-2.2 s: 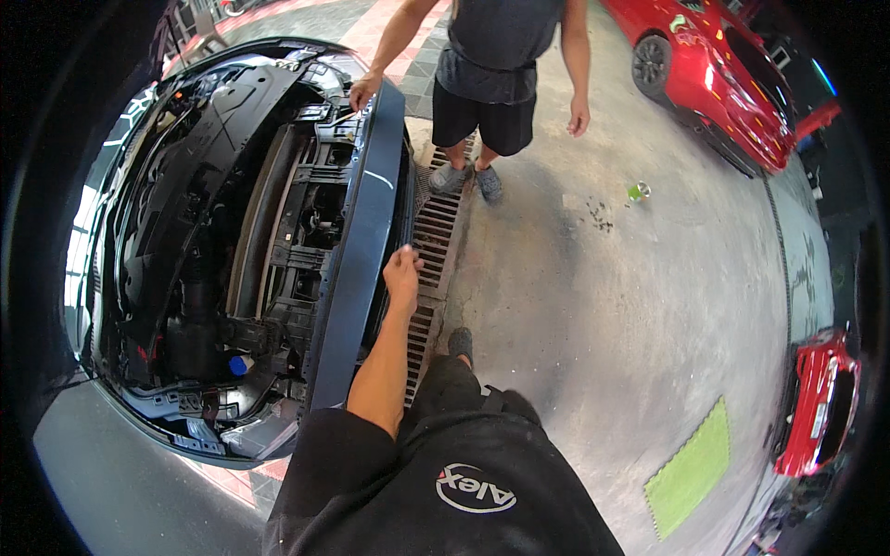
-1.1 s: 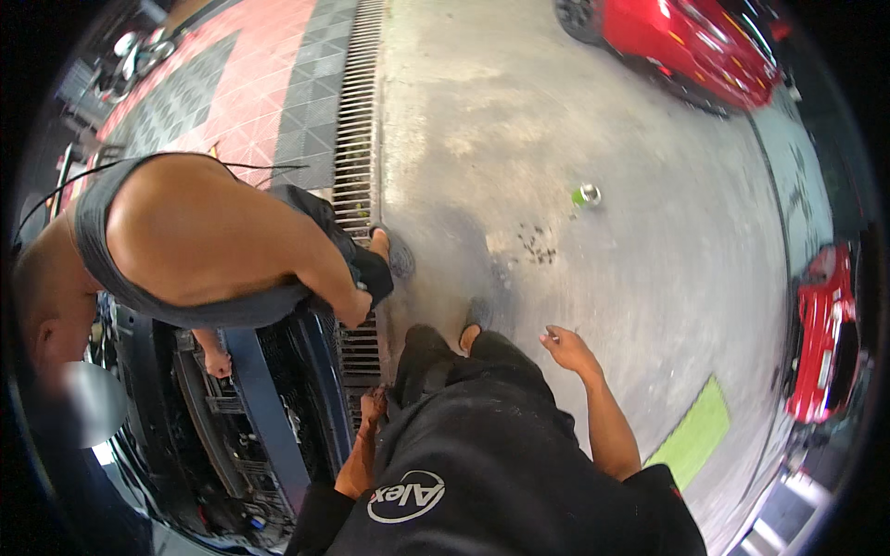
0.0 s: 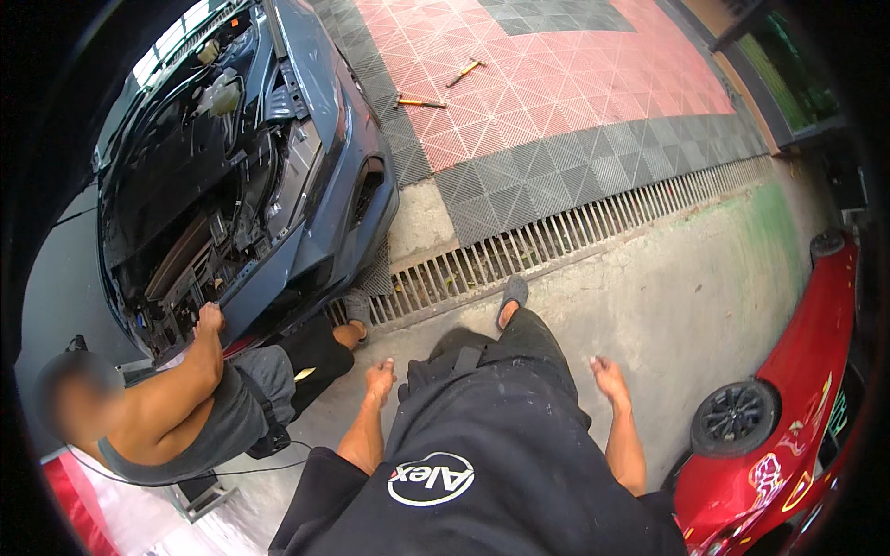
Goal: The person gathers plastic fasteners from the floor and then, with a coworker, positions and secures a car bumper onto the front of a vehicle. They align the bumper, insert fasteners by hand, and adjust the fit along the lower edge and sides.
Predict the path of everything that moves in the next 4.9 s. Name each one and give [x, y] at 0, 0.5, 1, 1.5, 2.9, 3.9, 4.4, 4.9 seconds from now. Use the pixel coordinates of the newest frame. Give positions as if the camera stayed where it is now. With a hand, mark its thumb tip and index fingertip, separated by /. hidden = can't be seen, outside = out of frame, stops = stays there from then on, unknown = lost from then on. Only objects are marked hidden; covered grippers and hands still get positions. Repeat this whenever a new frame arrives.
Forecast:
blue car front bumper: [285, 278] [285, 278] [285, 278] [301, 233] [278, 264] stops
left hand: [392, 360]/[391, 365] [391, 268]/[396, 276] [305, 171]/[306, 184] [319, 159]/[311, 181] [270, 222]/[270, 231] stops
right hand: [593, 360]/[596, 360] [497, 143]/[502, 156] [362, 90]/[366, 102] [346, 93]/[357, 104] [353, 80]/[361, 87] stops

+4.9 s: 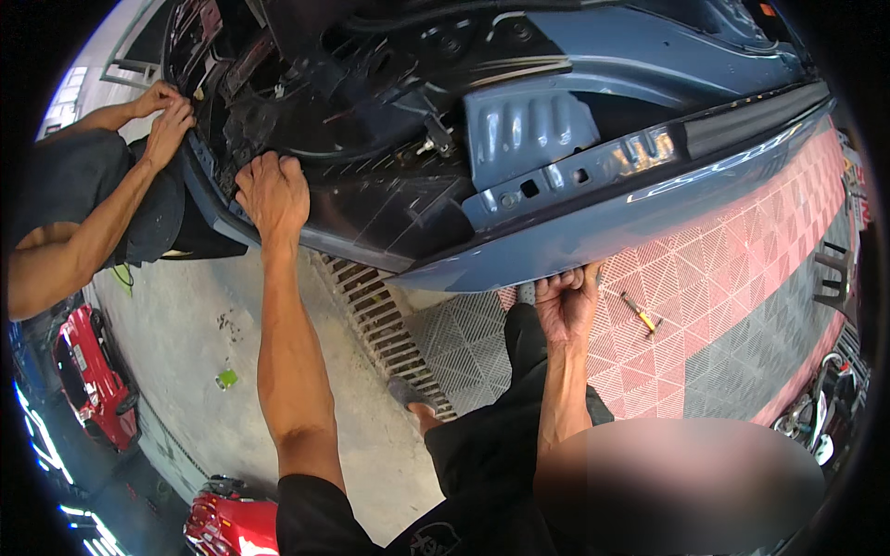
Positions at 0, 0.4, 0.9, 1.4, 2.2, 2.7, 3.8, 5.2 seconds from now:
blue car front bumper: [222, 220] [221, 226] [220, 223] [215, 214] [237, 219] [253, 219] [221, 205] [212, 202]
left hand: [288, 158]/[277, 157] [286, 162]/[276, 163] [287, 161]/[276, 162] [286, 161]/[274, 161] [268, 153]/[254, 149] [256, 144]/[245, 137] [269, 146]/[252, 139] [282, 154]/[270, 144]
right hand: [605, 256]/[580, 284] [599, 258]/[577, 288] [601, 258]/[578, 286] [598, 259]/[575, 283] [590, 252]/[560, 276] [583, 243]/[550, 271] [588, 247]/[551, 267] [595, 255]/[567, 262]

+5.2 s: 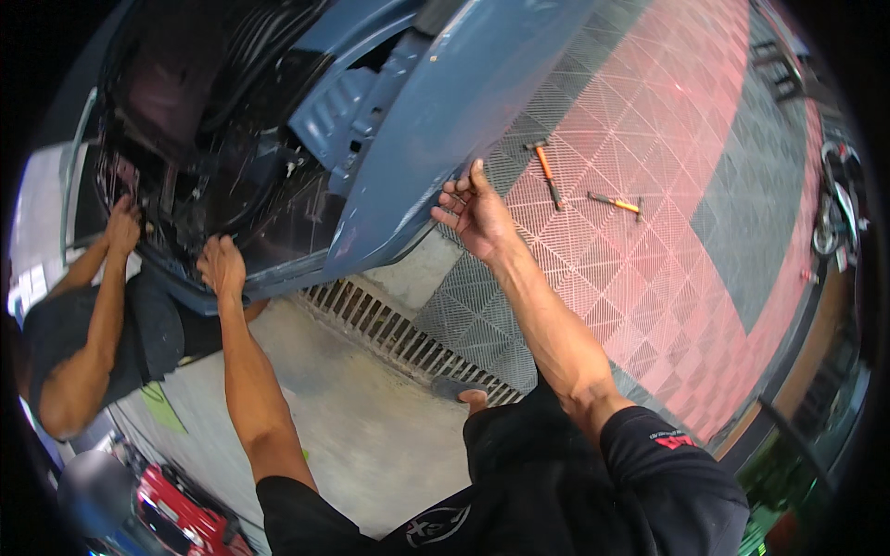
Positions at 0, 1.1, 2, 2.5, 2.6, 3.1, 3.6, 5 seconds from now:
blue car front bumper: [192, 296] [200, 289] [159, 294] [181, 299] [189, 294] [192, 302] [180, 300] [129, 220]
left hand: [225, 238]/[215, 237] [220, 258]/[209, 252] [228, 248]/[231, 233] [236, 232]/[235, 228] [239, 234]/[235, 231] [238, 233]/[233, 233] [238, 237]/[231, 234] [362, 463]/[369, 461]
right hand: [481, 165]/[460, 185] [424, 214]/[445, 201] [470, 166]/[476, 164] [454, 156]/[493, 154] [453, 173]/[499, 166] [414, 181]/[471, 140] [403, 181]/[470, 143] [369, 302]/[386, 302]

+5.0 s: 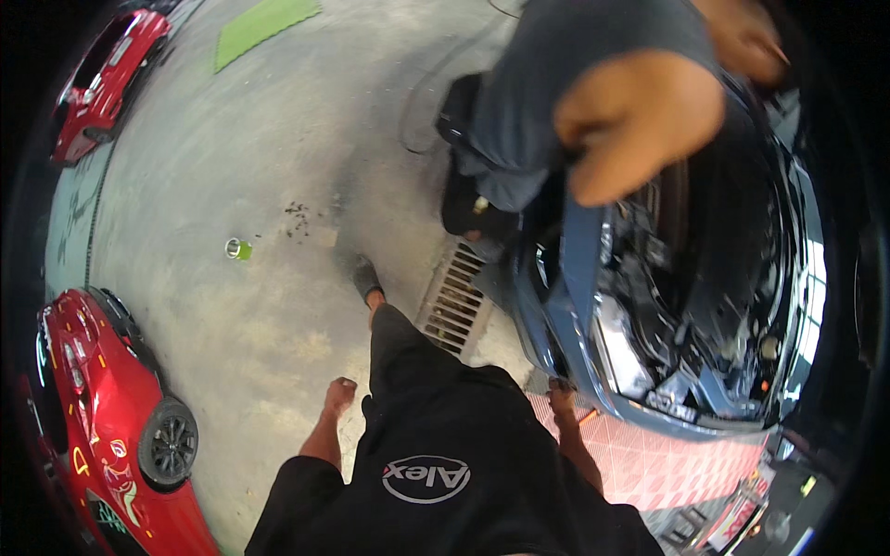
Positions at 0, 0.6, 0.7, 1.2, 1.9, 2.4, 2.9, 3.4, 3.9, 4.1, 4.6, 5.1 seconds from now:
blue car front bumper: [577, 257] [577, 257] [577, 257] [577, 257] [577, 257] [523, 144] [512, 136] [510, 127] [520, 136] [524, 136] [523, 145] [520, 145]
left hand: [350, 384]/[351, 387] [262, 226]/[264, 231] [271, 179]/[273, 184] [300, 101]/[295, 107] [530, 13]/[523, 20] [600, 33]/[584, 42] [596, 40]/[583, 43] stops
right hand: [551, 378]/[547, 384] [456, 256]/[461, 268] [444, 254]/[447, 267] [377, 213]/[376, 217] [524, 87]/[512, 103] [580, 93]/[547, 108] [578, 99]/[555, 108] [571, 100]/[550, 108] [579, 84]/[567, 90] [599, 82]/[599, 88] stops

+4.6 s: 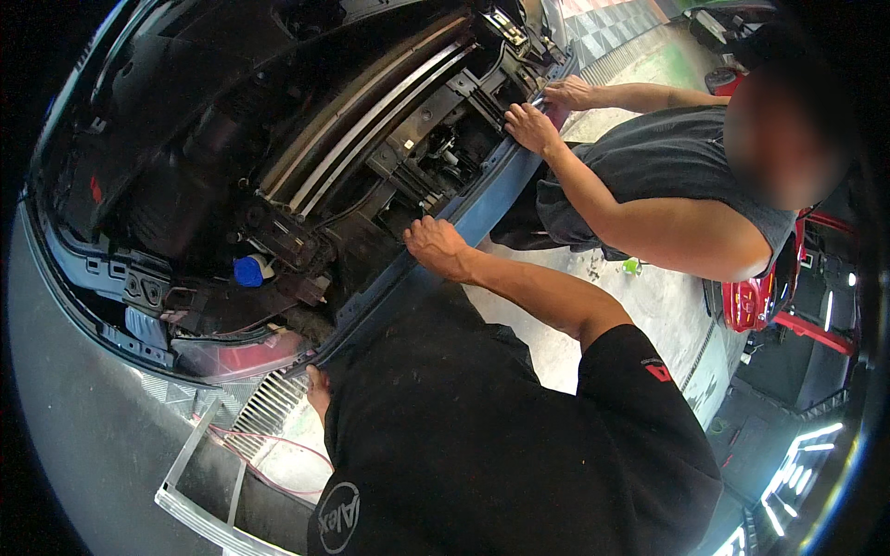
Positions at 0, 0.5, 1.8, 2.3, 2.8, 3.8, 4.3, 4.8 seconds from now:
right hand: [417, 245]/[419, 235] [417, 246]/[416, 235] [411, 247]/[419, 241] [411, 247]/[419, 241] [409, 242]/[419, 239] [485, 170]/[489, 166] stops

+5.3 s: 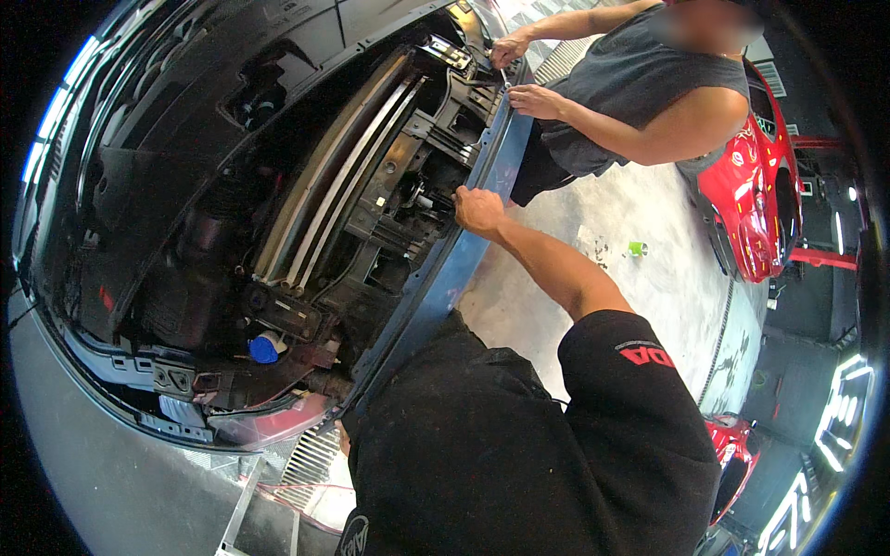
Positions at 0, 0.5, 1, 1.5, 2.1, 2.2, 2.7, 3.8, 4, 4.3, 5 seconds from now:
blue car front bumper: [459, 256] [461, 252] [475, 227] [486, 208] [483, 210] [483, 211] [483, 213] [478, 221] [481, 218] [480, 221] [464, 242]
left hand: [326, 416]/[341, 414] [322, 415]/[337, 411] [328, 431]/[341, 421] [334, 442]/[343, 433] [331, 443]/[342, 433] [331, 443]/[343, 435] [331, 438]/[342, 430] [329, 439]/[339, 430] [330, 439]/[340, 429] [332, 437]/[340, 429] [338, 440]/[346, 437]
right hand: [455, 200]/[463, 199] [455, 201]/[465, 201] [530, 150]/[517, 160] [515, 110]/[512, 121] [507, 121]/[495, 126] [508, 120]/[492, 125] [514, 118]/[496, 130] [498, 150]/[516, 130] [489, 149]/[494, 132] [486, 144]/[487, 137] [484, 146]/[485, 141]

